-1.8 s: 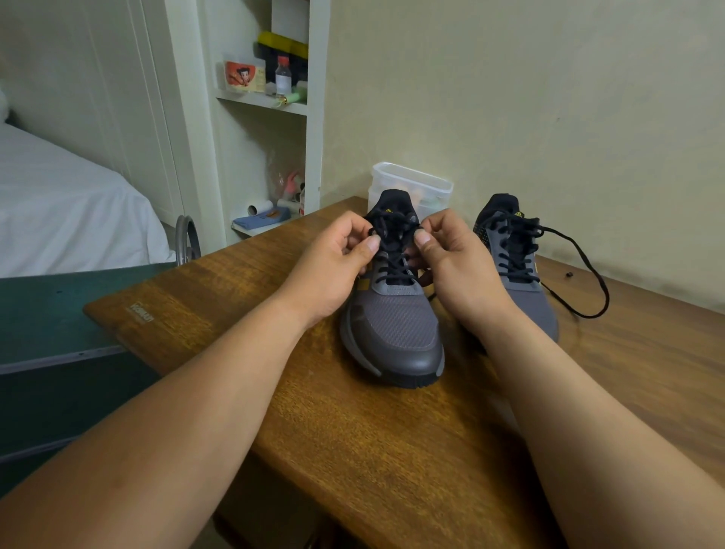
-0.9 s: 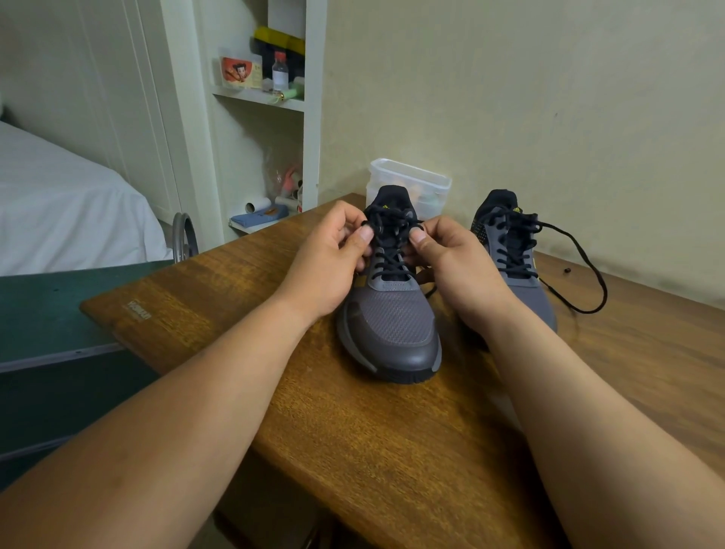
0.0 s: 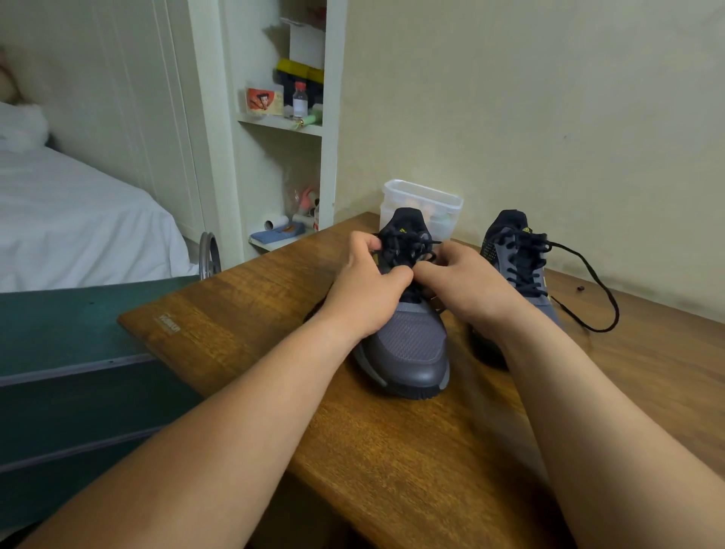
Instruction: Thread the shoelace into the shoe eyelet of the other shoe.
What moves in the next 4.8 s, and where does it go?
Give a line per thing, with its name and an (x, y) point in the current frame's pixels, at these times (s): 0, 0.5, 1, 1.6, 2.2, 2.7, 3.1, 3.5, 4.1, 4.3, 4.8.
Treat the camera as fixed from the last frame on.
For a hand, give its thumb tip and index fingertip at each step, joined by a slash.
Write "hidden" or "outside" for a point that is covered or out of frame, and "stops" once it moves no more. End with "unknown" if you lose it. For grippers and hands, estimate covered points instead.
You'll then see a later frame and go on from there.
gray sneaker: (407, 309) (402, 308) (405, 311) (405, 310) (401, 308) (387, 305) (390, 308) (401, 308) stops
left hand: (405, 264)/(381, 243) (401, 262)/(376, 258) (407, 288)/(380, 254) (398, 279)/(380, 254) (395, 254)/(394, 244) (389, 238)/(392, 239) (383, 234)/(386, 238) (389, 243)/(395, 244) (386, 241)/(392, 240) (381, 237)/(386, 237) (385, 243)/(390, 241)
right hand: (409, 266)/(418, 273) (410, 266)/(418, 275) (406, 286)/(410, 285) (405, 280)/(422, 283) (422, 249)/(425, 251) (420, 241)/(418, 248) (424, 241)/(422, 251) (422, 246)/(423, 254) stops

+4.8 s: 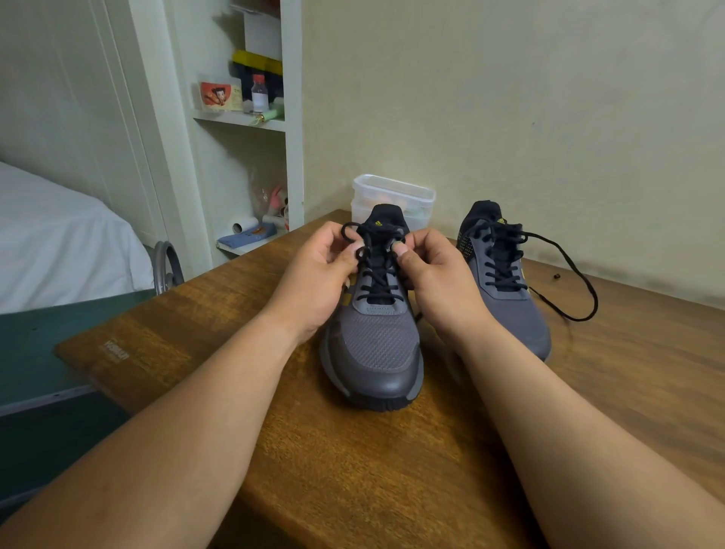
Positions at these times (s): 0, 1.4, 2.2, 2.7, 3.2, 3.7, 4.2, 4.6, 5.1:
right hand: (393, 243)/(397, 257) (411, 240)/(409, 245) (395, 243)/(398, 249) (402, 243)/(404, 253) (416, 239)/(411, 243) (409, 238)/(404, 247) (412, 251)/(404, 253) (407, 250)/(403, 248) (407, 245)/(403, 242)

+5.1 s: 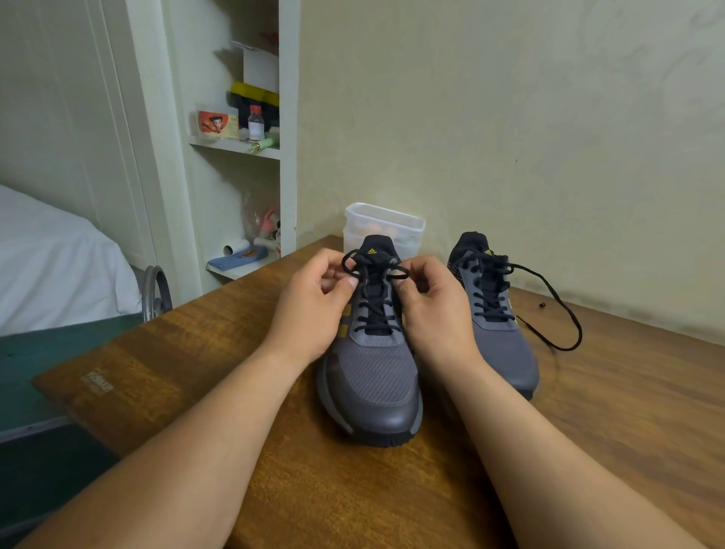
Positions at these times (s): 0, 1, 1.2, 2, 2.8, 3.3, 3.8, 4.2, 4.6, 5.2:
left hand: (351, 278)/(357, 266) (348, 275)/(351, 275) (341, 266)/(345, 272) (339, 266)/(343, 275) (340, 271)/(350, 260) (331, 251)/(344, 257) (328, 245)/(341, 257) (373, 267)/(348, 269) (365, 269)/(344, 267) (357, 271)/(350, 295)
right hand: (399, 275)/(395, 272) (405, 271)/(403, 274) (413, 265)/(410, 274) (410, 263)/(402, 271) (409, 268)/(390, 254) (420, 246)/(412, 264) (418, 250)/(411, 268) (376, 258)/(400, 282) (382, 273)/(401, 282) (401, 266)/(401, 290)

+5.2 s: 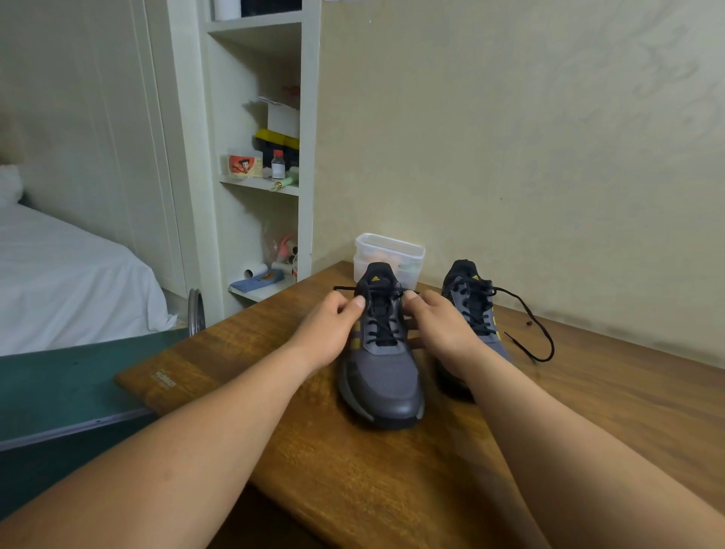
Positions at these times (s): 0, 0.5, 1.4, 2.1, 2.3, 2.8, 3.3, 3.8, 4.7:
left hand: (365, 293)/(359, 313) (373, 313)/(365, 323) (367, 296)/(360, 310) (369, 313)/(357, 317) (373, 314)/(355, 315) (371, 316)/(353, 312) (373, 310)/(353, 306) (355, 312)/(360, 315) (372, 315)/(362, 329)
right hand: (400, 290)/(400, 309) (388, 311)/(399, 330) (395, 303)/(396, 324) (387, 318)/(397, 335) (384, 312)/(395, 323) (385, 318)/(399, 321) (387, 311)/(400, 329) (407, 315)/(407, 330) (382, 324)/(392, 338)

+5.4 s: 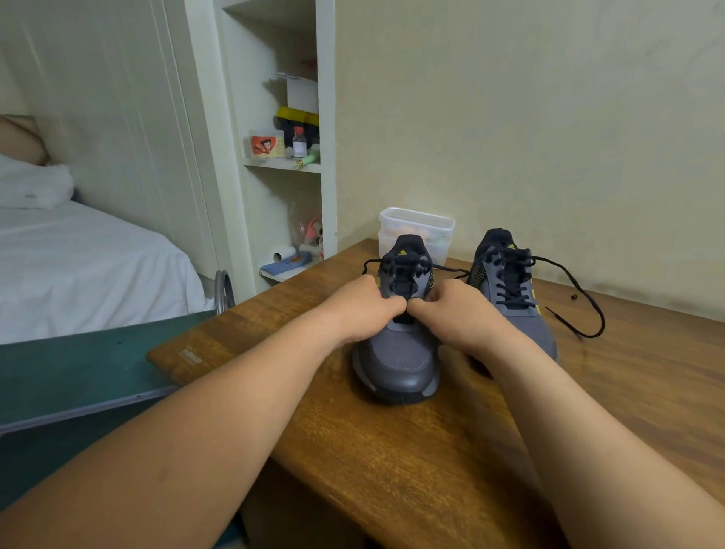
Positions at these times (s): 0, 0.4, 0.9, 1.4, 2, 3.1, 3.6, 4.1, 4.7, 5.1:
gray sneaker: (401, 325) (401, 326) (399, 326) (401, 324) (398, 323) (401, 321) (401, 323) (402, 307) (423, 300) (423, 302)
gray sneaker: (513, 303) (513, 303) (513, 303) (513, 303) (513, 303) (513, 303) (513, 303) (513, 303) (500, 308) (489, 304)
black shoelace: (404, 276) (404, 277) (405, 274) (404, 277) (403, 277) (404, 275) (403, 275) (398, 262) (422, 262) (423, 262)
left hand: (401, 305)/(381, 311) (399, 303)/(388, 313) (399, 287)/(391, 302) (394, 290)/(381, 307) (382, 299)/(366, 301) (393, 263)/(383, 276) (390, 270)/(382, 284) (407, 279)/(401, 271) (436, 294)/(412, 275) (419, 281)/(409, 295)
right hand: (409, 303)/(431, 320) (410, 306)/(435, 325) (409, 282)/(418, 314) (410, 287)/(418, 305) (414, 290)/(430, 297) (420, 272)/(425, 290) (415, 273)/(424, 284) (420, 273)/(415, 281) (509, 293)/(500, 298) (501, 287)/(492, 305)

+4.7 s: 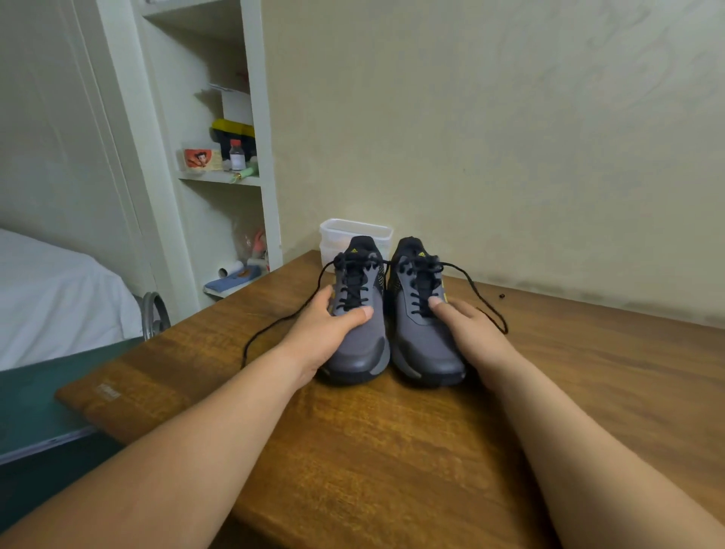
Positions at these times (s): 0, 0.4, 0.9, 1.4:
gray sneaker: (358, 310) (356, 312) (222, 279) outside
gray sneaker: (423, 314) (405, 312) (49, 316) outside
black shoelace: (355, 273) (354, 274) (205, 237) outside
left hand: (368, 304)/(347, 285) (349, 293)/(344, 306) (229, 292)/(207, 274) outside
right hand: (435, 298)/(430, 302) (426, 293)/(423, 310) (294, 288)/(305, 260) outside

